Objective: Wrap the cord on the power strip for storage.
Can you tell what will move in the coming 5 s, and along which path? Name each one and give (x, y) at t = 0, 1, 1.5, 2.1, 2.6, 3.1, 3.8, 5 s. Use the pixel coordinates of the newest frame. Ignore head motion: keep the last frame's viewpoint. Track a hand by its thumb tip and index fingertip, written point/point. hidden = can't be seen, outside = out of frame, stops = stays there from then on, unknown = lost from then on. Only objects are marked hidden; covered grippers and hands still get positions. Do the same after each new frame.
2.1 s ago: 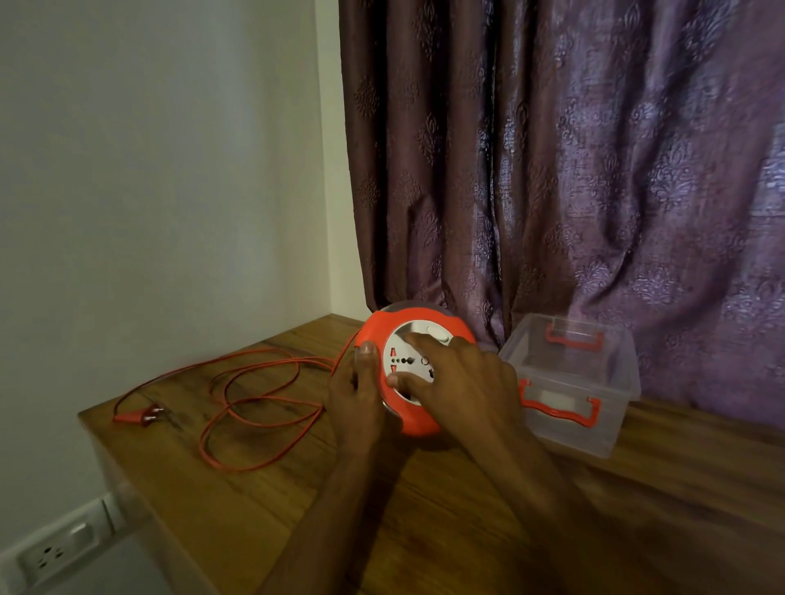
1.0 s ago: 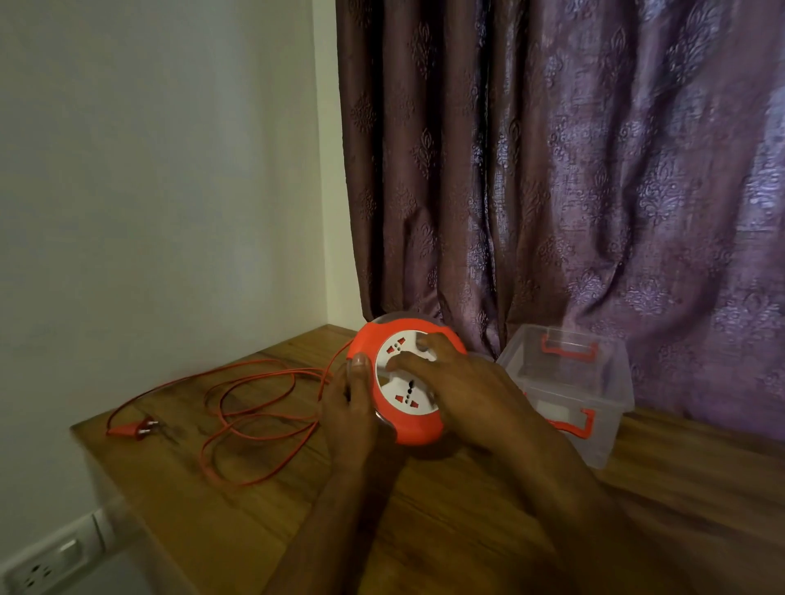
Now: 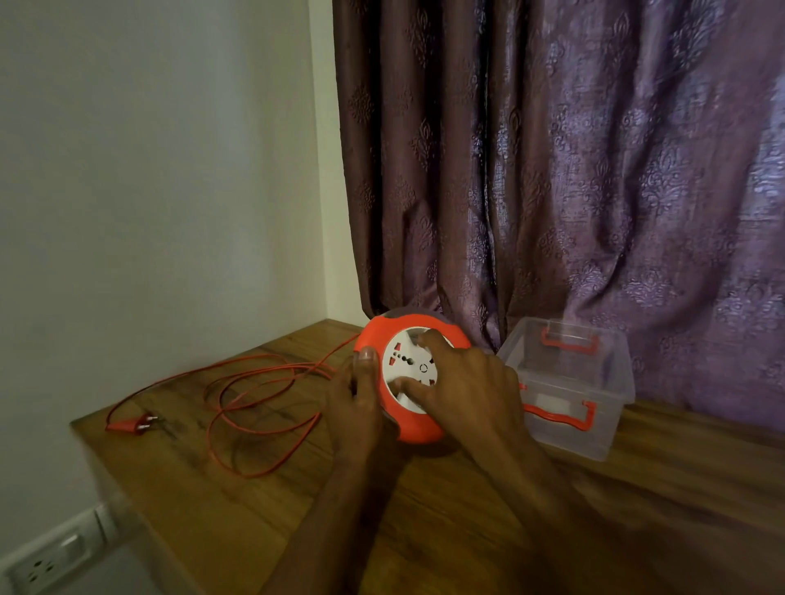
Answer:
left hand: (363, 349)/(391, 355) (352, 350)/(372, 350) (361, 350)/(381, 353) (366, 344)/(376, 352) (358, 349)/(376, 347) (374, 353)/(383, 346) (372, 351)/(390, 355) (371, 348)/(387, 349)
right hand: (392, 377)/(414, 325) (405, 385)/(380, 347) (405, 386)/(403, 331) (418, 360)/(416, 319) (423, 394)/(384, 361) (419, 393)/(394, 342) (405, 361)/(444, 338) (413, 392)/(395, 339)

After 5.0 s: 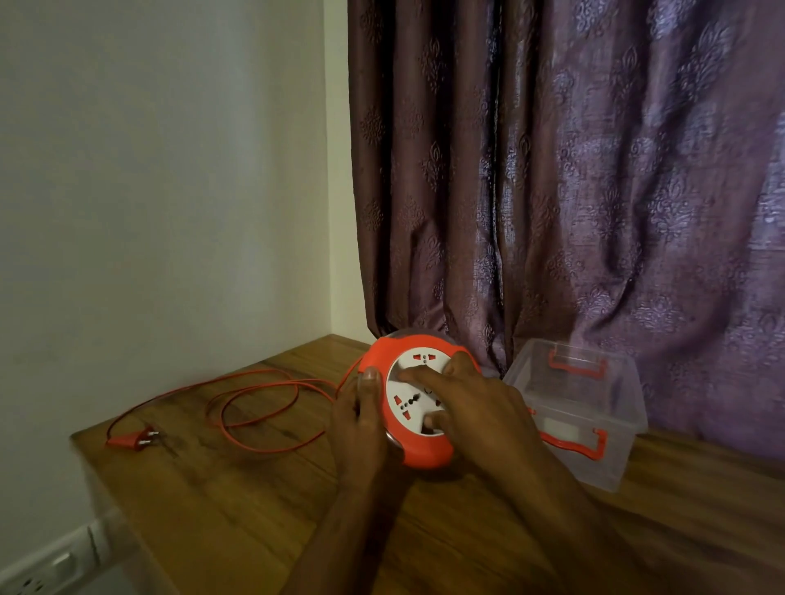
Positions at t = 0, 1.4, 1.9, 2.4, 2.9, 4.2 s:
left hand: (380, 368)/(395, 370) (367, 369)/(384, 370) (378, 368)/(395, 364) (358, 369)/(378, 377) (368, 369)/(384, 374) (366, 372)/(384, 372)
right hand: (421, 414)/(403, 360) (405, 387)/(420, 339) (408, 380)/(443, 353) (424, 398)/(403, 352) (416, 409)/(404, 354) (426, 412)/(394, 369)

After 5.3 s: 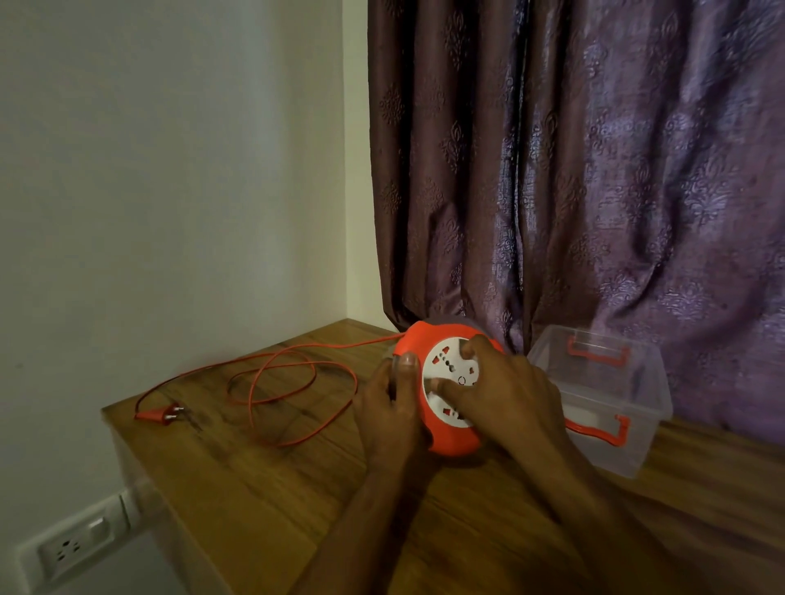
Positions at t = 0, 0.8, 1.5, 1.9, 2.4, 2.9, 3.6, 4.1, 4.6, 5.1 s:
orange and white power strip reel with cord: (450, 385) (439, 379) (442, 378) (440, 377) (436, 375) (442, 380) (444, 380) (438, 379) (443, 384) (449, 384)
left hand: (403, 355)/(417, 354) (389, 355)/(402, 351) (398, 352)/(410, 358) (394, 348)/(412, 354) (388, 353)/(401, 353) (396, 354)/(417, 357) (397, 352)/(414, 355) (392, 354)/(403, 351) (396, 355)/(412, 364) (401, 352)/(421, 355)
right hand: (428, 378)/(461, 342) (440, 395)/(414, 356) (423, 381)/(447, 331) (437, 364)/(461, 335) (431, 403)/(414, 354) (422, 382)/(447, 332) (446, 357)/(471, 333) (431, 401)/(419, 354) (441, 399)/(425, 344) (436, 368)/(468, 342)

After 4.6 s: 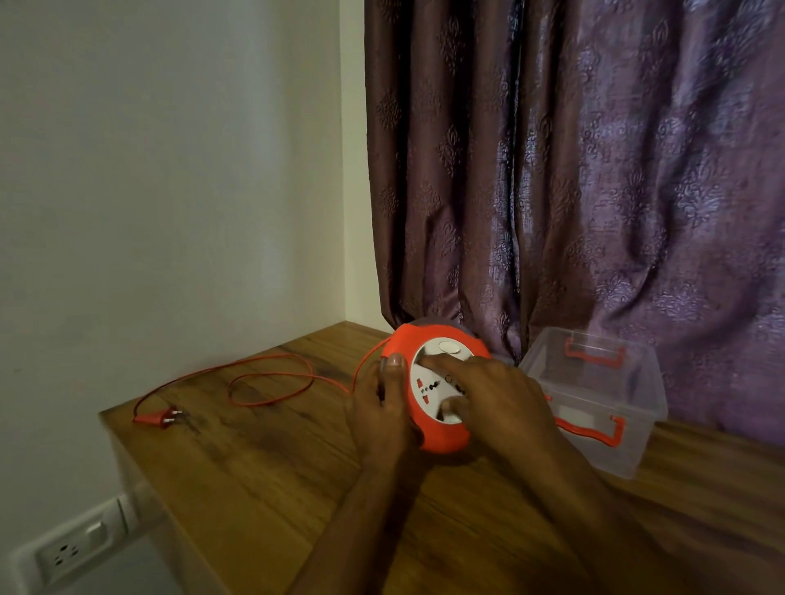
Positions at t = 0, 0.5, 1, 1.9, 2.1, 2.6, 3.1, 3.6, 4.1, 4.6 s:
orange and white power strip reel with cord: (439, 385) (445, 385) (433, 379) (436, 380) (441, 381) (431, 376) (436, 379) (435, 381) (439, 382) (425, 373)
left hand: (393, 358)/(409, 366) (398, 354)/(418, 357) (388, 354)/(410, 358) (390, 353)/(413, 360) (394, 351)/(416, 358) (382, 355)/(401, 354) (384, 356)/(399, 351) (386, 355)/(404, 360) (395, 354)/(419, 360) (377, 350)/(400, 351)
right hand: (438, 401)/(422, 346) (433, 369)/(465, 344) (440, 381)/(423, 340) (421, 394)/(432, 334) (420, 379)/(451, 338) (448, 383)/(425, 339) (434, 406)/(411, 362) (440, 397)/(418, 347) (419, 390)/(438, 334) (445, 377)/(418, 346)

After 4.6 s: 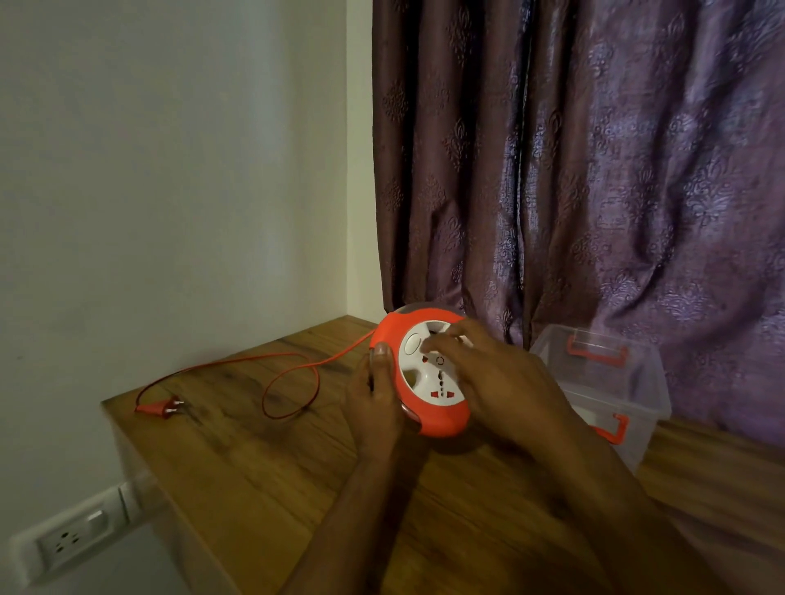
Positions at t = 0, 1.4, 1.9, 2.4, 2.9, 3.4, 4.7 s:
orange and white power strip reel with cord: (429, 368) (439, 376) (435, 374) (438, 377) (435, 373) (447, 363) (444, 350)
left hand: (382, 344)/(405, 346) (393, 350)/(414, 356) (386, 346)/(406, 351) (389, 347)/(405, 349) (384, 342)/(406, 344) (394, 333)/(416, 331) (392, 319)/(411, 321)
right hand: (449, 372)/(422, 340) (429, 387)/(436, 331) (448, 371)/(438, 326) (433, 401)/(413, 373) (436, 390)/(419, 336) (432, 367)/(446, 319) (439, 355)/(427, 317)

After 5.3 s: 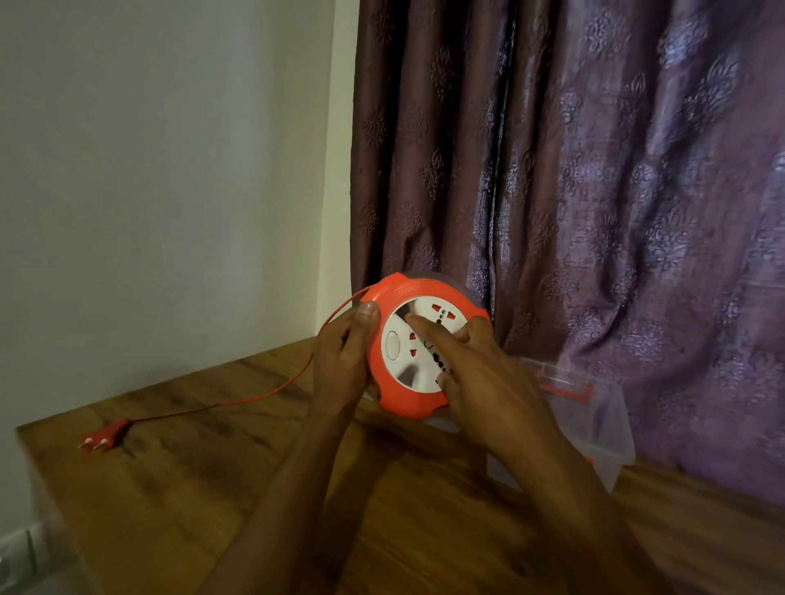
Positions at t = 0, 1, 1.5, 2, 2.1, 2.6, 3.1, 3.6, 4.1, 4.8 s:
orange and white power strip reel with cord: (426, 343) (438, 356) (428, 345) (432, 351) (432, 351) (438, 354) (429, 347) (429, 351) (429, 356) (437, 368)
left hand: (369, 303)/(392, 306) (390, 324)/(410, 324) (376, 319)/(394, 319) (383, 323)/(396, 323) (379, 323)/(395, 328) (393, 320)/(402, 330) (375, 320)/(399, 330) (373, 320)/(398, 328) (377, 325)/(400, 333) (391, 333)/(404, 351)
right hand: (423, 392)/(415, 312) (421, 348)/(451, 325) (423, 390)/(399, 339) (433, 380)/(415, 325) (425, 378)/(418, 321) (420, 350)/(454, 324) (430, 390)/(407, 332) (432, 389)/(399, 338) (421, 380)/(414, 324) (423, 357)/(459, 339)

